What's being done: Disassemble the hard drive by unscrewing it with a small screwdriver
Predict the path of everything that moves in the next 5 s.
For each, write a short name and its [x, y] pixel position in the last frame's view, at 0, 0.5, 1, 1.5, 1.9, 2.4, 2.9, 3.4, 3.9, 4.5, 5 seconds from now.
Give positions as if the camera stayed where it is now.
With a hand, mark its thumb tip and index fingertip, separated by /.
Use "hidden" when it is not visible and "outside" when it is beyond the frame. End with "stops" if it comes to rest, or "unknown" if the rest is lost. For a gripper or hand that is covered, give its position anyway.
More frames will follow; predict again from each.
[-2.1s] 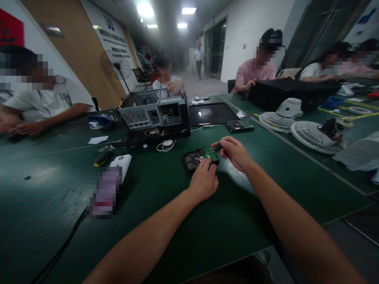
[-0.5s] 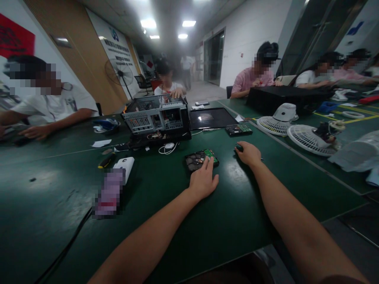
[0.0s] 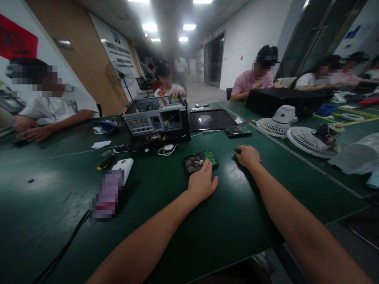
black hard drive: [200, 162] [202, 162] [206, 164] [206, 164] [205, 160] stops
small green-handled screwdriver: [238, 151] [238, 152] [238, 153] [238, 153] [238, 153] [230, 153] [226, 157] [227, 157] [227, 158] [227, 157] [234, 148]
green hard drive circuit board: [209, 157] [212, 160] [217, 165] stops
left hand: [217, 176]/[212, 162] [216, 174]/[214, 166] [220, 176]/[217, 170] [222, 179]/[216, 170] [213, 174]/[212, 167] [210, 172]/[211, 165] [210, 172]/[211, 166] [213, 174]/[211, 167] [212, 173]/[211, 167] [211, 173]/[211, 166] [211, 173]/[212, 163]
right hand: [237, 151]/[237, 150] [238, 152]/[235, 150] [236, 154]/[234, 152] [236, 153]/[236, 153] [236, 154]/[237, 153] [226, 153]/[225, 154] [220, 158]/[219, 158] [221, 158]/[220, 159] [222, 159]/[222, 160] [221, 159]/[222, 160] [232, 141]/[233, 145]

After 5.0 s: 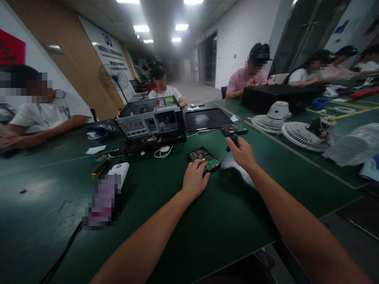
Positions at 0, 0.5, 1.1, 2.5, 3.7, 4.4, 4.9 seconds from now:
small green-handled screwdriver: [229, 147] [227, 147] [226, 147] [221, 144] stops
right hand: [227, 139]/[229, 144] [223, 142]/[224, 146] [221, 143]/[224, 137] [221, 145]/[225, 134] [224, 145]/[226, 136] stops

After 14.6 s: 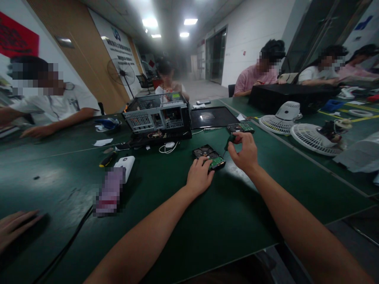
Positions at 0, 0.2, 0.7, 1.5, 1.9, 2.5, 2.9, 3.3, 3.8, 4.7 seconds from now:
green hard drive circuit board: [216, 163] [216, 162] [216, 162] [213, 163] [212, 163] [212, 163] [212, 162] [213, 163] [212, 162] [208, 162]
left hand: [213, 171]/[213, 160] [212, 171]/[213, 160] [212, 171]/[213, 160] [209, 167]/[203, 156] [153, 158]/[134, 153] [185, 156]/[179, 156] [216, 178]/[208, 162] [210, 175]/[208, 163] [206, 173]/[207, 163] [200, 169]/[201, 161]

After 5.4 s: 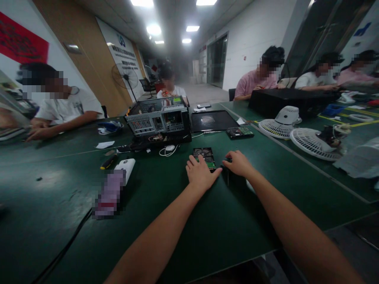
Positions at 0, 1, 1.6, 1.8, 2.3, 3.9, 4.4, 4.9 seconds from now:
black hard drive: [204, 159] [199, 160] [203, 162] [206, 161] [212, 163] [268, 146] [265, 146] [268, 142]
small green-handled screwdriver: [229, 166] [217, 182] [215, 187] [215, 187] [215, 187] [208, 184] [205, 184] [205, 184]
green hard drive circuit board: [210, 166] [195, 166] [197, 166] [199, 165] [200, 163] [266, 139] [261, 142] [243, 147]
left hand: [219, 168]/[201, 156] [202, 172]/[188, 152] [204, 172]/[192, 152] [205, 172]/[196, 150] [203, 179]/[206, 149] [213, 179]/[213, 172] [208, 177]/[209, 171] [209, 177]/[209, 167]
right hand: [224, 161]/[226, 158] [214, 171]/[218, 169] [217, 153]/[217, 157] [224, 148]/[222, 156] [225, 149]/[210, 162] [278, 138]/[267, 138] [270, 137]/[264, 140] [276, 136]/[264, 134]

